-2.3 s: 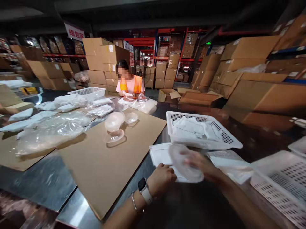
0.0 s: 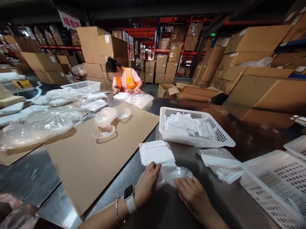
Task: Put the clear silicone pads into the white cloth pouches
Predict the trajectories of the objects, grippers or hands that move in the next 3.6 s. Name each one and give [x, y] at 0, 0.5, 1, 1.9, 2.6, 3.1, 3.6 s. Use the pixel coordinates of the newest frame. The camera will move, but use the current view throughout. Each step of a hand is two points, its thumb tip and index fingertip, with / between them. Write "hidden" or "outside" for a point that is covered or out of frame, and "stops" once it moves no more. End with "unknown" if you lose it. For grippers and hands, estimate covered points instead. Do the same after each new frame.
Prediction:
clear silicone pad: [177, 175] [212, 191] outside [169, 219] hidden hidden hidden
white cloth pouch: [165, 170] [163, 165] [168, 194] [164, 194] [167, 193] [166, 192] [170, 197]
left hand: [152, 178]/[162, 167] [156, 153]/[158, 152] [163, 218]/[168, 214] [147, 210]/[150, 205] [160, 214]/[161, 222] [152, 210]/[152, 215] [158, 219]/[148, 211]
right hand: [182, 184]/[173, 180] [221, 209]/[216, 201] outside [188, 226]/[173, 222] [174, 211]/[168, 208] [165, 198]/[164, 205] [158, 223]/[157, 217]

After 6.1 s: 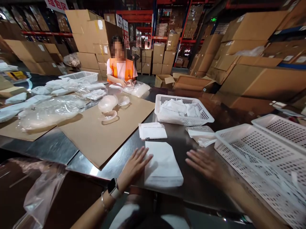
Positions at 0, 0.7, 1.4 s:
white cloth pouch: [162, 164] [169, 172] [163, 173]
left hand: [142, 165]/[151, 157] [143, 168]/[150, 169] [147, 164]/[149, 173]

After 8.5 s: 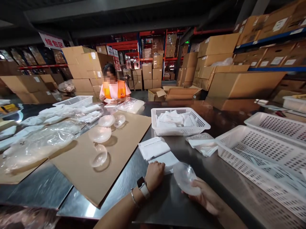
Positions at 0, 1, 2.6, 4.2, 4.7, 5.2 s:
clear silicone pad: [185, 178] [182, 180] [169, 170] hidden hidden hidden
white cloth pouch: [166, 162] [167, 159] [165, 161] [166, 170] [178, 178] [182, 179]
stack of white cloth pouches: [153, 148] [153, 148] [153, 148] [153, 151] [161, 151] [159, 141]
left hand: [160, 168]/[162, 171] [162, 163]/[158, 164] [158, 170]/[164, 164] [153, 162]/[156, 158] [158, 160]/[154, 149] [160, 148]/[165, 147]
right hand: [188, 182]/[184, 175] [187, 184]/[184, 181] [172, 169]/[170, 171] [171, 175]/[165, 176] [192, 189]/[181, 187] [198, 196]/[188, 193]

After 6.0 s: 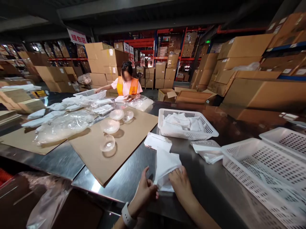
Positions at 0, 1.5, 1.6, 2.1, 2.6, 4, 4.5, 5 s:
white cloth pouch: [166, 169] [169, 175] [170, 174] [169, 176] [166, 177] [168, 176] [166, 175] [166, 179]
left hand: [157, 186]/[148, 168] [158, 183]/[159, 176] [157, 184]/[159, 174] [158, 187]/[161, 172] [155, 181]/[150, 167] [156, 188]/[151, 171] [153, 187]/[149, 170] [145, 178]/[154, 169]
right hand: [172, 173]/[168, 174] [159, 188]/[155, 192] [159, 190]/[154, 192] [159, 192]/[155, 192] [184, 192]/[180, 194] [157, 191]/[156, 195] [233, 177]/[222, 176] [230, 180]/[223, 178]

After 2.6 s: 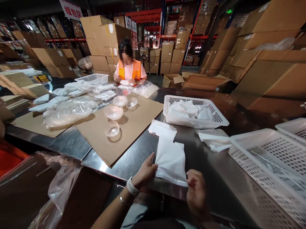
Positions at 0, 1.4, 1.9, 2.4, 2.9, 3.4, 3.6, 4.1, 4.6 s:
white cloth pouch: [171, 162] [172, 161] [171, 160] [171, 164] [177, 170] [181, 160] [175, 170] [177, 181] [174, 176]
left hand: [159, 165]/[154, 152] [160, 172]/[155, 156] [158, 171]/[153, 155] [150, 163]/[158, 155] [163, 162]/[167, 166] [161, 154]/[162, 158] [158, 174]/[165, 170] [161, 188]/[168, 187] [156, 172]/[156, 181]
right hand: [189, 177]/[185, 179] [161, 174]/[160, 178] [246, 167]/[232, 165] [240, 170]/[232, 167] [193, 177]/[186, 167] [195, 165]/[189, 163] [189, 188]/[180, 183] [191, 203]/[182, 194] [193, 189]/[189, 191]

